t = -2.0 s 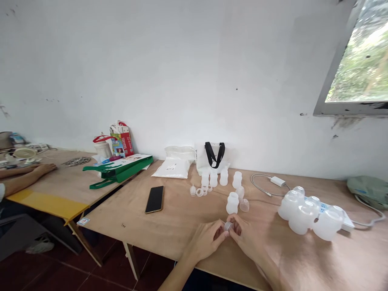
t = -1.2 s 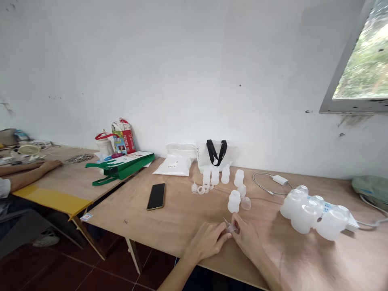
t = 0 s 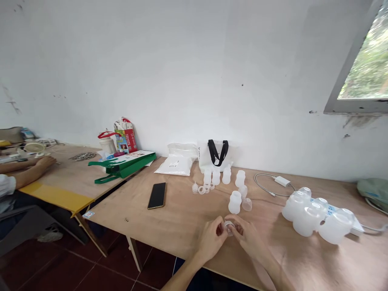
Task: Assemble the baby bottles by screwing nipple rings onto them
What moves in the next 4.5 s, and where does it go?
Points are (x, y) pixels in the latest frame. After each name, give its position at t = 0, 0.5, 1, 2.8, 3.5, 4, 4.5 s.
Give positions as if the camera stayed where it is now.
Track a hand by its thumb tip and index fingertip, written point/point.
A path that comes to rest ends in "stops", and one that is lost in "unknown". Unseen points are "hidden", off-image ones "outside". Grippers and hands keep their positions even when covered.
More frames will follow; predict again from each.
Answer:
translucent baby bottle: (235, 203) (234, 203) (239, 217) (218, 223) (220, 220) (211, 208) (213, 209)
white screw ring with nipple: (229, 227) (257, 209) (251, 204) (232, 221) (232, 219) (214, 200) (213, 200)
left hand: (228, 228)/(225, 235) (234, 212)/(228, 196) (241, 228)/(238, 218) (225, 233)/(223, 222) (223, 226)/(224, 211) (214, 215)/(210, 205) (216, 218)/(211, 207)

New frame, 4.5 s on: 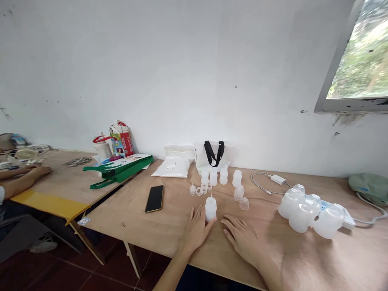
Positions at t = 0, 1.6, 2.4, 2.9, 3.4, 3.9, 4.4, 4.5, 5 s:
translucent baby bottle: (211, 210) (214, 217) (218, 223) (222, 222) (221, 224) stops
white screw ring with nipple: (211, 201) (217, 207) (230, 220) (228, 214) (221, 214) (223, 214) (223, 214) (223, 214) (223, 217)
clear dome cap: (244, 204) (241, 208) (237, 219) (230, 211) (222, 210) (223, 210) (223, 210) (223, 210) (223, 213)
left hand: (214, 219)/(209, 208) (217, 226)/(214, 215) (227, 233)/(224, 223) (228, 233)/(224, 222) (227, 238)/(223, 218) (229, 240)/(223, 219) (229, 240)/(224, 219) (229, 240)/(223, 219) (231, 246)/(227, 222)
right hand: (227, 230)/(220, 224) (244, 211)/(240, 202) (234, 226)/(230, 217) (231, 222)/(226, 203) (229, 230)/(223, 218) (229, 231)/(222, 220) (229, 230)/(222, 220) (229, 230)/(222, 220) (223, 230)/(220, 207)

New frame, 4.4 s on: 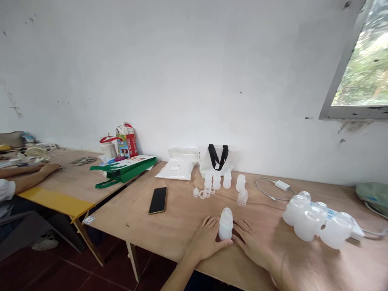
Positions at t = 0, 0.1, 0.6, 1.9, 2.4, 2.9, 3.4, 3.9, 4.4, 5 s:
translucent baby bottle: (226, 228) (226, 228) (226, 230) (330, 238) stops
white screw ring with nipple: (226, 217) (226, 217) (227, 221) (339, 226) stops
clear dome cap: (227, 213) (227, 213) (227, 217) (342, 222) stops
left hand: (233, 245)/(227, 223) (232, 245)/(226, 223) (235, 251)/(231, 226) (233, 248)/(229, 228) (230, 241)/(229, 228) (223, 232)/(223, 222) unknown
right hand: (232, 235)/(225, 224) (232, 235)/(225, 224) (227, 234)/(224, 211) (327, 223)/(351, 221) (283, 216)/(288, 214) (229, 235)/(224, 224) stops

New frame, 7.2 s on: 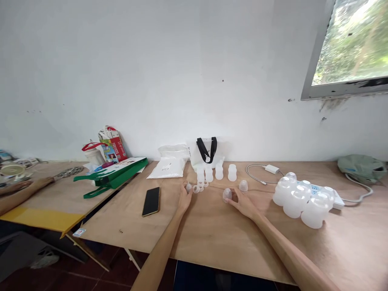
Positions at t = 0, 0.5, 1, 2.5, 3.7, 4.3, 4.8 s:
clear dome cap: (227, 195) (222, 199) (222, 201) (225, 197) stops
clear silicone nipple: (189, 187) (188, 188) (187, 186) (206, 209) stops
clear silicone nipple: (189, 189) (189, 190) (188, 188) (205, 201) stops
white screw ring: (196, 189) (196, 189) (196, 189) (196, 189) (200, 186) (204, 186) (204, 185)
left hand: (191, 188)/(186, 182) (192, 188)/(189, 185) (189, 185)/(187, 182) (206, 211)/(208, 205) (200, 186)/(201, 182) (199, 189)/(202, 187) (200, 194)/(204, 189)
right hand: (226, 198)/(227, 192) (222, 204)/(223, 196) (222, 206)/(224, 200) (225, 203)/(225, 195) (228, 200)/(226, 198) (228, 199)/(224, 195) (227, 198)/(224, 195)

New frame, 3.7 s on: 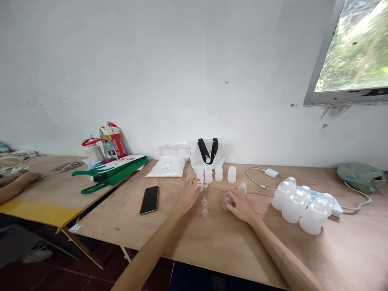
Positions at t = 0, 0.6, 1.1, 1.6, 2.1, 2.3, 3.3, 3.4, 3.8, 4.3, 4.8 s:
clear dome cap: (227, 201) (228, 200) (227, 200) (228, 200) (230, 200) (234, 206) (244, 214) stops
white screw ring: (199, 187) (204, 187) (204, 186) (205, 188) (218, 207) (223, 205) (219, 217) stops
translucent baby bottle: (232, 175) (232, 175) (232, 175) (232, 175) (232, 175) (232, 175) (232, 175) (229, 174) (228, 174) (227, 174) (226, 198)
translucent baby bottle: (218, 173) (218, 173) (218, 173) (218, 173) (218, 173) (218, 173) (218, 173) (218, 173) (218, 173) (220, 174) (224, 185)
left hand: (199, 187)/(201, 183) (198, 190)/(201, 188) (199, 195)/(203, 190) (201, 190)/(208, 186) (212, 204)/(225, 206) (210, 203)/(225, 205) (224, 210)/(222, 210) (220, 199)/(218, 203) (186, 186)/(190, 189) (190, 195)/(188, 189) (191, 198)/(188, 189)
right hand: (227, 203)/(225, 201) (227, 201)/(224, 198) (227, 200)/(223, 197) (227, 200)/(224, 197) (229, 202)/(227, 199) (228, 200)/(230, 204) (229, 174)/(227, 167) (225, 172)/(224, 164) (222, 170)/(220, 164) (220, 175)/(223, 172) (230, 195)/(231, 195)

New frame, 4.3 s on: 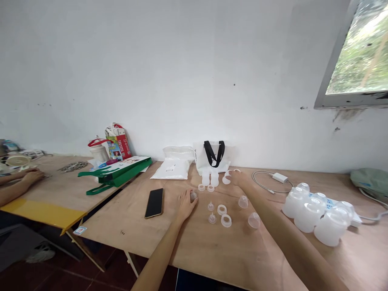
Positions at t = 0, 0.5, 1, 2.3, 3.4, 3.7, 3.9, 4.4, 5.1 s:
translucent baby bottle: (234, 177) (235, 203) (239, 214) stops
translucent baby bottle: (227, 177) (233, 189) (236, 199) stops
left hand: (196, 198)/(194, 192) (197, 201)/(194, 192) (205, 209)/(202, 199) (214, 223)/(214, 220) stops
right hand: (226, 178)/(229, 175) (239, 200)/(240, 199) (239, 210)/(240, 208) (252, 225)/(246, 211) (245, 221)/(239, 225) (232, 237)/(220, 225) (231, 236)/(220, 222) (232, 233)/(224, 230) (229, 228)/(226, 231)

